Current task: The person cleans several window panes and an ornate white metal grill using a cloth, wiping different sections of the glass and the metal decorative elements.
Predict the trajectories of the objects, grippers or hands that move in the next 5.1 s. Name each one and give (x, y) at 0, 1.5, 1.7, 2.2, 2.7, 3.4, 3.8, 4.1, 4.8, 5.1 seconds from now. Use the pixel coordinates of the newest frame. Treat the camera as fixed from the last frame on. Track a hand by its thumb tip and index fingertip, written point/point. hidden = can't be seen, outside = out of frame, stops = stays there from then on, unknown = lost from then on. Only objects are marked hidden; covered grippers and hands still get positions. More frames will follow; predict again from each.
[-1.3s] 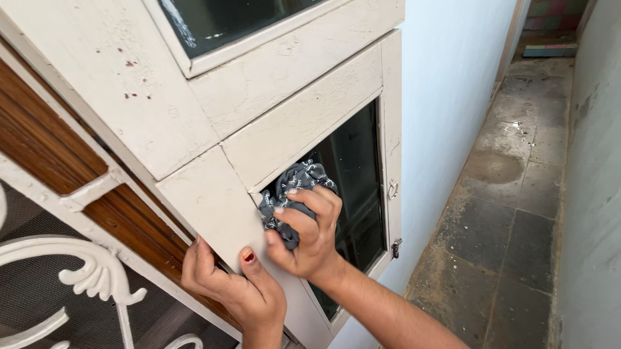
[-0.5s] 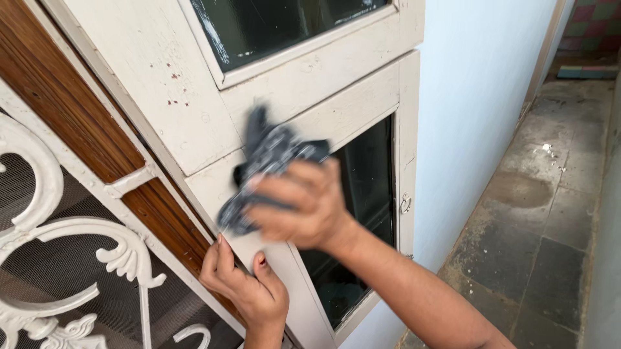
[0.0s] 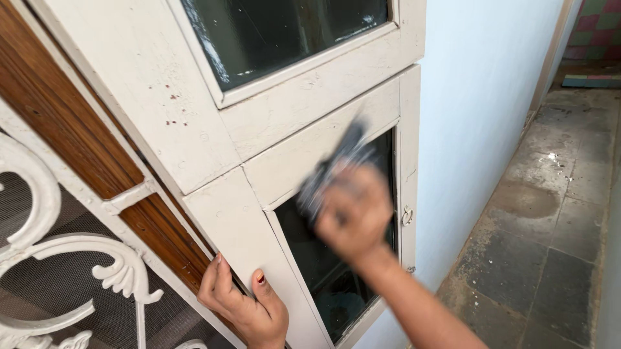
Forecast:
dark grey patterned cloth: (335, 174) (367, 318) (368, 316) (353, 325) (355, 183) (426, 163) (408, 200) (425, 202) (389, 175) (348, 330)
left hand: (257, 271)/(222, 257) (274, 288)/(241, 275) (274, 289)/(239, 275) (274, 292)/(239, 277) (275, 290)/(241, 275) (275, 292)/(240, 278) (279, 293)/(244, 280) (278, 296)/(243, 284) (282, 300)/(245, 285) (319, 343)/(300, 332)
right hand: (335, 205)/(334, 195) (365, 344)/(358, 321) (367, 332)/(361, 317) (353, 334)/(349, 323) (345, 196)/(349, 181) (433, 172)/(446, 157) (411, 207)/(414, 199) (412, 204)/(415, 187) (368, 193)/(378, 171) (352, 336)/(356, 312)

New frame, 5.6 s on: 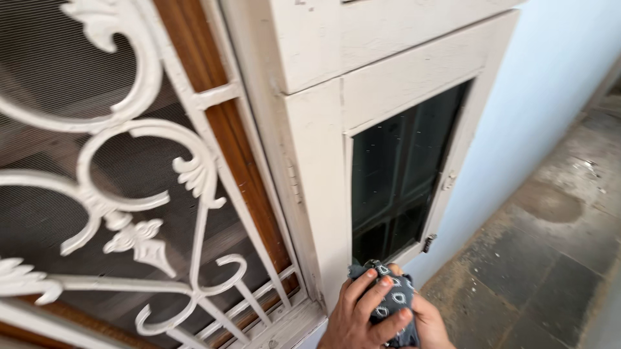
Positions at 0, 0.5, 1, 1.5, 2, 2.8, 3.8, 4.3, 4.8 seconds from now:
dark grey patterned cloth: (386, 299) (285, 171) (296, 262) (298, 300) (242, 131) (224, 69) (208, 209) (284, 157) (267, 99)
left hand: (404, 326)/(402, 299) (314, 179)/(260, 158) (314, 270)/(284, 247) (316, 305)/(295, 285) (275, 148)/(226, 136) (227, 123)/(201, 53) (123, 325)/(195, 262) (137, 332)/(184, 309) (139, 333)/(189, 313)
right hand: (403, 289)/(387, 271) (345, 259)/(355, 224) (334, 266)/(344, 228) (325, 288)/(337, 233) (332, 303)/(338, 242) (354, 288)/(346, 253) (226, 233)/(206, 191) (257, 190)/(250, 164) (245, 141)/(235, 114)

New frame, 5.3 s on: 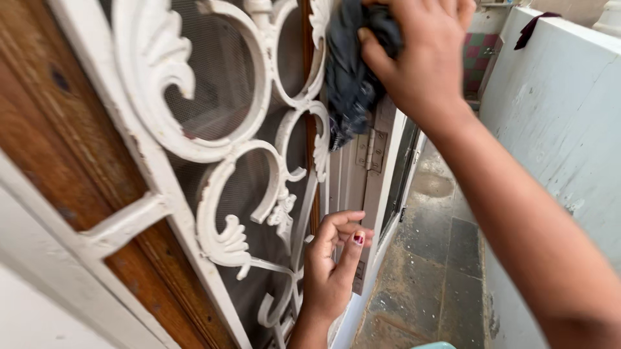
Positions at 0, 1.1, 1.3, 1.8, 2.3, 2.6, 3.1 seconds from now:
dark grey patterned cloth: (354, 68) (316, 269) (310, 237) (300, 239) (314, 184) (322, 299) (321, 249)
left hand: (362, 234)/(362, 217) (331, 314)/(320, 257) (304, 326)/(291, 288) (257, 325)/(204, 334) (233, 330)/(206, 333) stops
right hand: (369, 51)/(369, 25) (324, 279)/(322, 260) (318, 245)/(307, 232) (311, 265)/(293, 244) (315, 216)/(326, 181) (325, 307)/(329, 280) (320, 270)/(326, 244)

